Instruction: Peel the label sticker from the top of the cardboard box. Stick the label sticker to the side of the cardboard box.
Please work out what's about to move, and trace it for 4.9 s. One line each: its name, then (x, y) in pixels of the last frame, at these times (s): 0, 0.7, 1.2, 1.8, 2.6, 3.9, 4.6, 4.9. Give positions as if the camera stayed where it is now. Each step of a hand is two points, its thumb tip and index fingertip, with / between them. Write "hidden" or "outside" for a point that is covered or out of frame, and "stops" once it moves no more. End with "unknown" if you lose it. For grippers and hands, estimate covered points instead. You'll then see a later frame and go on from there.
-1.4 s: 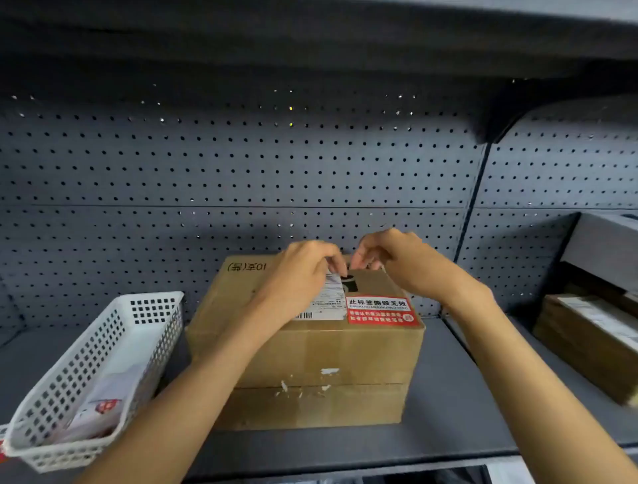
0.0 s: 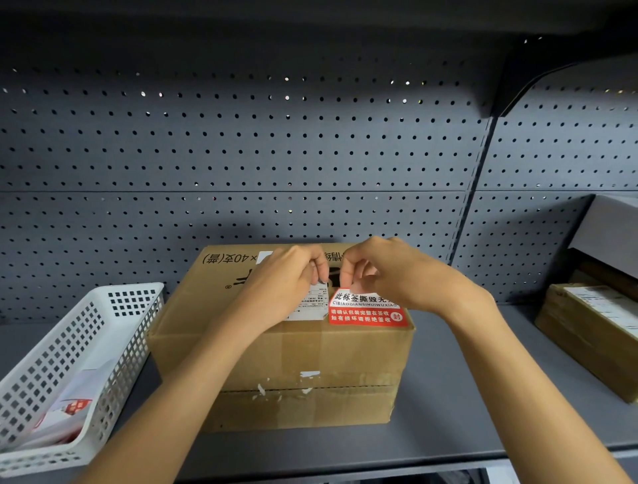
red and white label sticker: (367, 309) (369, 308) (376, 310) (397, 253) (316, 351) (281, 418) (287, 393) (286, 391)
left hand: (298, 262)/(324, 278) (298, 260)/(319, 278) (296, 263)/(319, 281) (299, 261)/(319, 283) (296, 320)/(281, 325) (254, 392)/(244, 395) (259, 368)/(245, 378) (261, 367)/(247, 375)
right hand: (367, 278)/(343, 292) (379, 281)/(362, 293) (386, 280)/(371, 292) (400, 235)/(389, 240) (351, 323)/(299, 315) (314, 393)/(322, 390) (316, 369)/(329, 370) (318, 367)/(331, 368)

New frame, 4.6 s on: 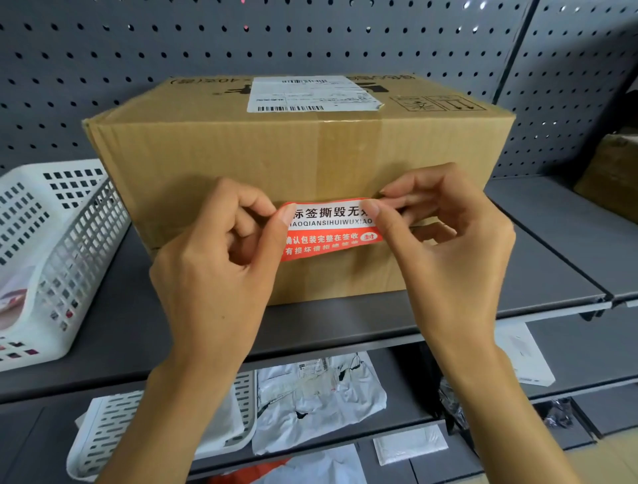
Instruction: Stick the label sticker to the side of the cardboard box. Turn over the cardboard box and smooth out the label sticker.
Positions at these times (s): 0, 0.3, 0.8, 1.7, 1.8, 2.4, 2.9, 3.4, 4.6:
red and white label sticker: (331, 228) (330, 224) (333, 219) (330, 214) (329, 214) (327, 218) (332, 209) (334, 200) (295, 86)
large brown cardboard box: (304, 185) (304, 185) (304, 185) (304, 185) (304, 185) (304, 185) (304, 185) (315, 171) (305, 188)
left hand: (283, 200)/(263, 218) (286, 197)/(265, 215) (297, 193)/(270, 214) (292, 195)/(241, 219) (290, 193)/(237, 218) (323, 238)/(280, 262) (276, 224)/(256, 226) (280, 185)/(152, 90) (235, 44)/(183, 43)
right hand: (365, 202)/(386, 198) (367, 199)/(388, 195) (369, 190)/(391, 190) (368, 188)/(412, 186) (373, 185)/(415, 188) (342, 238)/(374, 237) (378, 221)/(374, 228) (402, 178)/(493, 133) (332, 41)/(388, 44)

